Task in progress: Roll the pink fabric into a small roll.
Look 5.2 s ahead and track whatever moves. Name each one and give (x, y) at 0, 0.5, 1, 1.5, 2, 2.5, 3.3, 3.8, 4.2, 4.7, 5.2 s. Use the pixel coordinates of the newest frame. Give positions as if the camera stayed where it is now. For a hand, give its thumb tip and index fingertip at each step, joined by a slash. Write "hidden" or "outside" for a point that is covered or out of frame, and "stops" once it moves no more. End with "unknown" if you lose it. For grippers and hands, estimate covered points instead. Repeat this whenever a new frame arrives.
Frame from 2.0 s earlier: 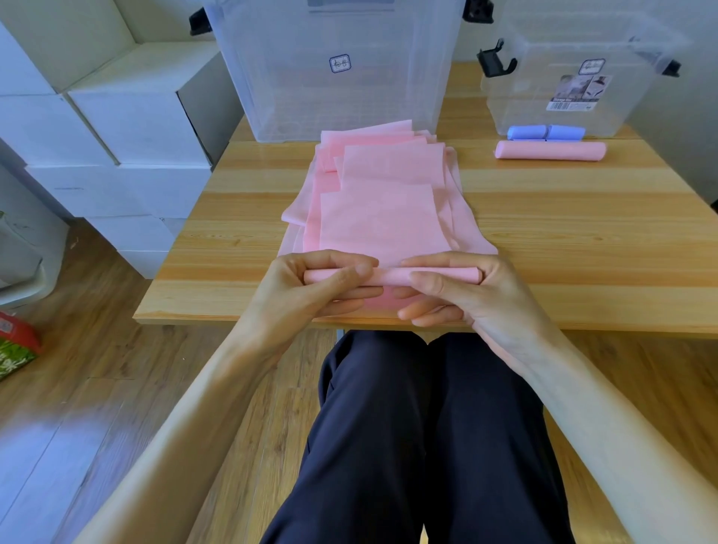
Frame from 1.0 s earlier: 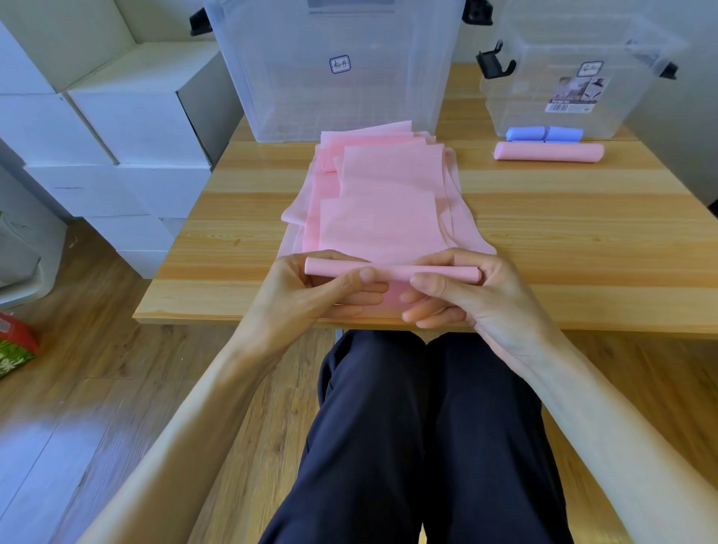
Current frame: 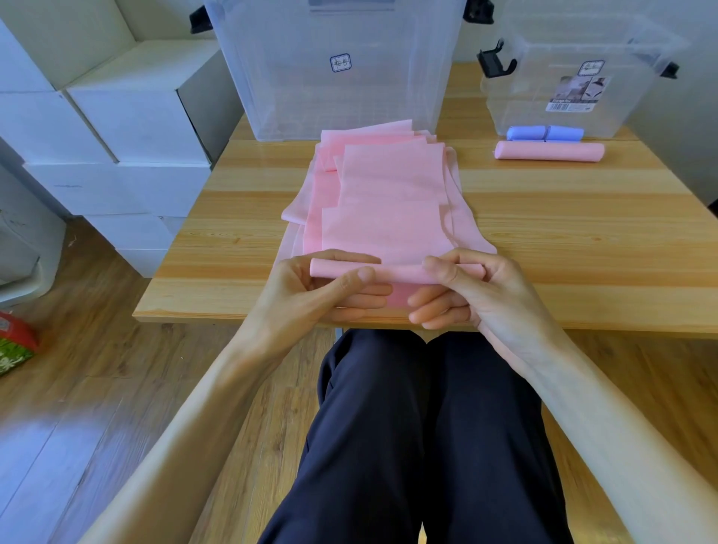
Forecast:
light pink fabric strip: (397, 271) (395, 271) (403, 274) (397, 273) (401, 277) (401, 279) (401, 278) (399, 278) (404, 280) (406, 288) (408, 290)
left hand: (369, 270)/(382, 265) (365, 261)/(374, 275) (377, 281)/(380, 272) (368, 262)/(379, 274) (376, 279)/(386, 276) (367, 270)/(381, 268) (371, 266)/(385, 267) (371, 267)/(380, 280) (372, 275)/(387, 271) (380, 291)/(388, 281) (383, 288)/(393, 281)
right hand: (426, 262)/(418, 280) (421, 272)/(411, 265) (430, 262)/(419, 280) (427, 273)/(415, 271) (430, 273)/(421, 281) (431, 270)/(418, 272) (433, 268)/(420, 279) (428, 273)/(414, 269) (430, 279)/(425, 285) (436, 282)/(422, 279) (436, 290)/(430, 296)

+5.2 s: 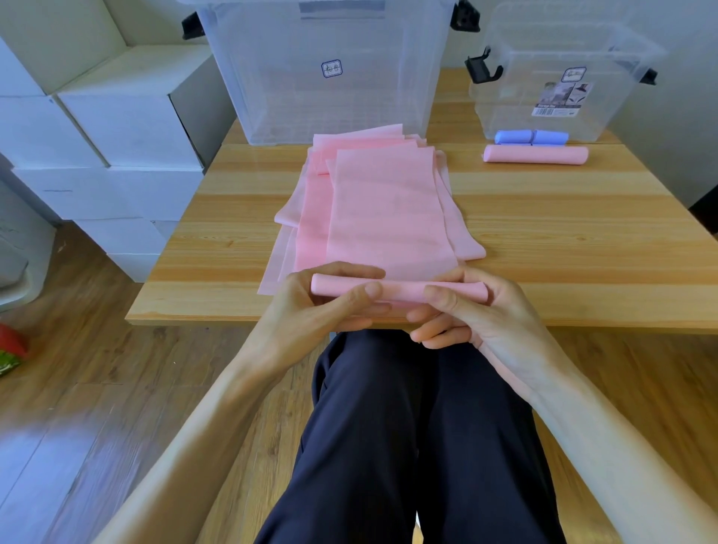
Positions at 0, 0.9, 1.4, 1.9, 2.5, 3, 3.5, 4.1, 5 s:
light pink fabric strip: (399, 289) (405, 295) (410, 299) stops
left hand: (374, 287)/(384, 281) (381, 295)/(385, 285) (376, 279)/(388, 289) (387, 295)/(394, 290) (387, 296)/(399, 288) (382, 296)/(398, 290) (383, 289)/(396, 288) (394, 305)/(396, 293) (384, 292)/(402, 287)
right hand: (426, 289)/(420, 295) (428, 308)/(421, 297) (436, 309)/(425, 300) (444, 306)/(435, 302) (436, 316)/(427, 295) (441, 308)/(430, 301) (436, 314)/(427, 290) (438, 304)/(427, 297) (433, 313)/(421, 291)

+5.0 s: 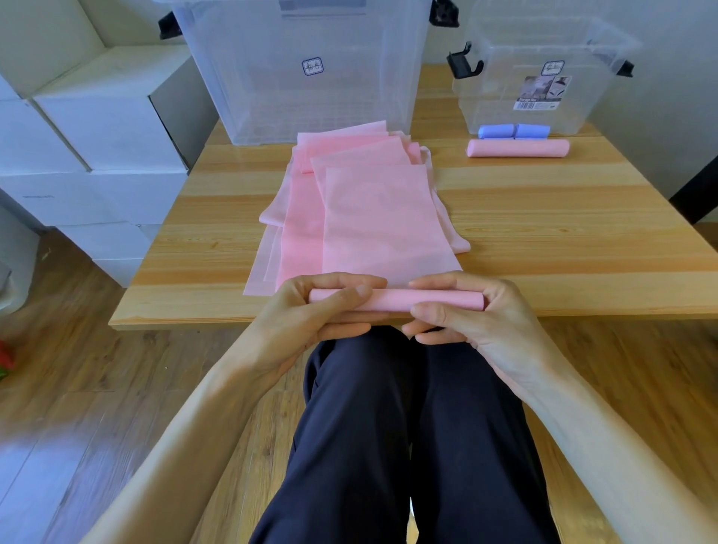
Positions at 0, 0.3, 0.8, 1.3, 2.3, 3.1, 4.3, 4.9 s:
left hand: (367, 288)/(386, 283) (368, 284)/(384, 281) (376, 294)/(383, 286) (373, 295)/(380, 284) (372, 290)/(384, 283) (374, 279)/(389, 286) (373, 281)/(393, 283) (389, 296)/(393, 288)
right hand: (416, 308)/(405, 286) (415, 305)/(406, 286) (421, 298)/(414, 294) (427, 290)/(420, 291) (434, 283)/(417, 290) (430, 298)/(419, 288) (447, 282)/(425, 286) (436, 301)/(426, 292)

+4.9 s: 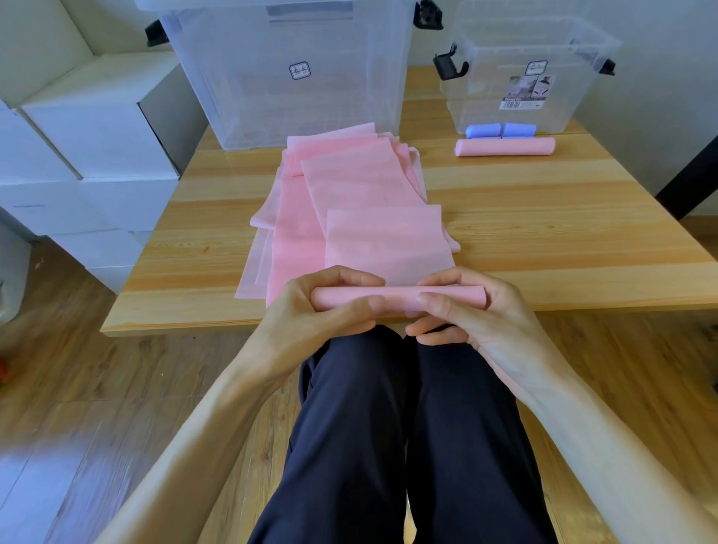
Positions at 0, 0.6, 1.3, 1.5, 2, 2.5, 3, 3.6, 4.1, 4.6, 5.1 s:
light pink fabric strip: (398, 297) (398, 294) (399, 291) (402, 294) (402, 302) (402, 299) (405, 313) stops
left hand: (377, 295)/(382, 287) (367, 273)/(384, 277) (367, 273)/(378, 271) (368, 278)/(375, 279) (372, 290)/(385, 282) (368, 284)/(390, 270) (369, 301)/(388, 292) (379, 302)/(385, 294) (369, 293)/(383, 289) (376, 300)/(396, 295) (377, 293)/(394, 294)
right hand: (423, 299)/(415, 290) (430, 292)/(423, 287) (433, 294)/(423, 291) (434, 290)/(427, 298) (438, 283)/(418, 295) (424, 306)/(425, 294) (435, 312)/(426, 303) (429, 315)/(422, 304) (436, 315)/(426, 294) (447, 297)/(433, 296) (440, 309)/(430, 289)

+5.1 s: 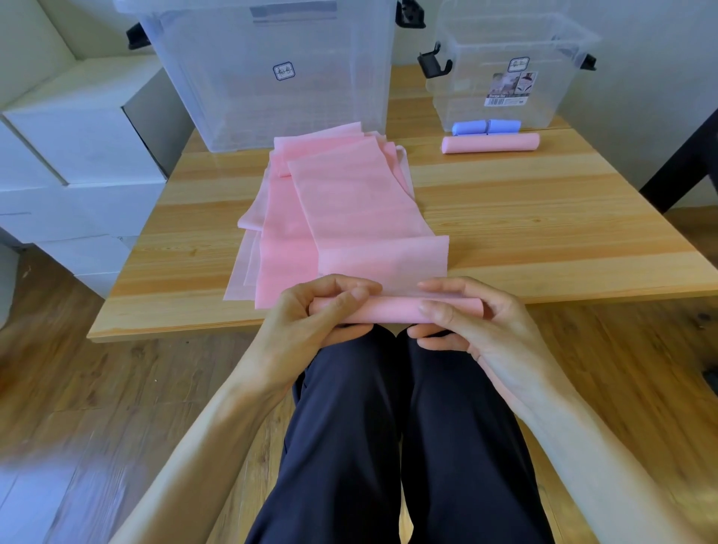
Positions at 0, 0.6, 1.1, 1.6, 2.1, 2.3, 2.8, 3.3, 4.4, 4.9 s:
light pink fabric strip: (396, 308) (395, 309) (399, 304) (394, 302) (395, 300) (393, 297) (391, 299) (382, 293) (377, 290) (379, 285)
left hand: (363, 291)/(381, 291) (366, 296)/(381, 292) (360, 286)/(379, 285) (361, 285)/(376, 284) (364, 291)/(377, 285) (362, 287)/(376, 281) (358, 284)/(372, 281) (348, 279)/(360, 275) stops
right hand: (425, 304)/(417, 285) (429, 303)/(415, 289) (436, 291)/(422, 286) (429, 299)/(418, 286) (437, 287)/(424, 284) (435, 286)/(423, 283) (433, 283)/(418, 283) (425, 288)/(413, 274) (421, 279)/(406, 269) (421, 272)/(407, 272)

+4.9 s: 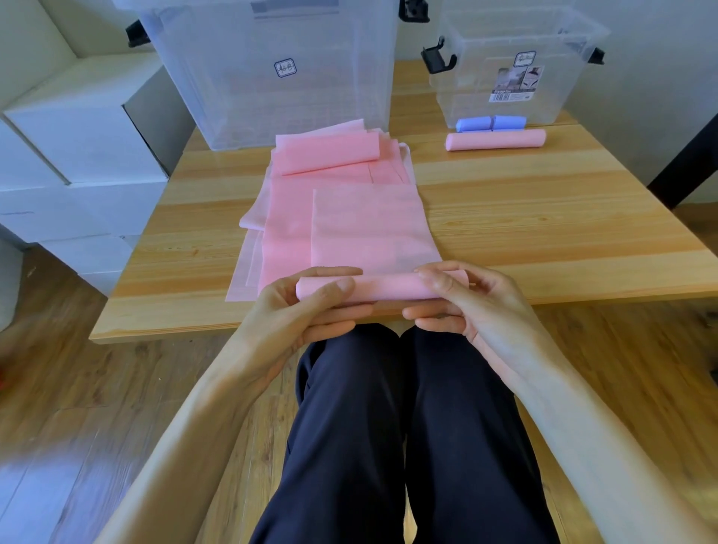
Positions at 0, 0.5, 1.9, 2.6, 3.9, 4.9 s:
left hand: (348, 280)/(363, 272) (343, 278)/(359, 273) (344, 281)/(356, 276) (348, 289)/(354, 276) (343, 291)/(353, 285) (346, 293)/(354, 282)

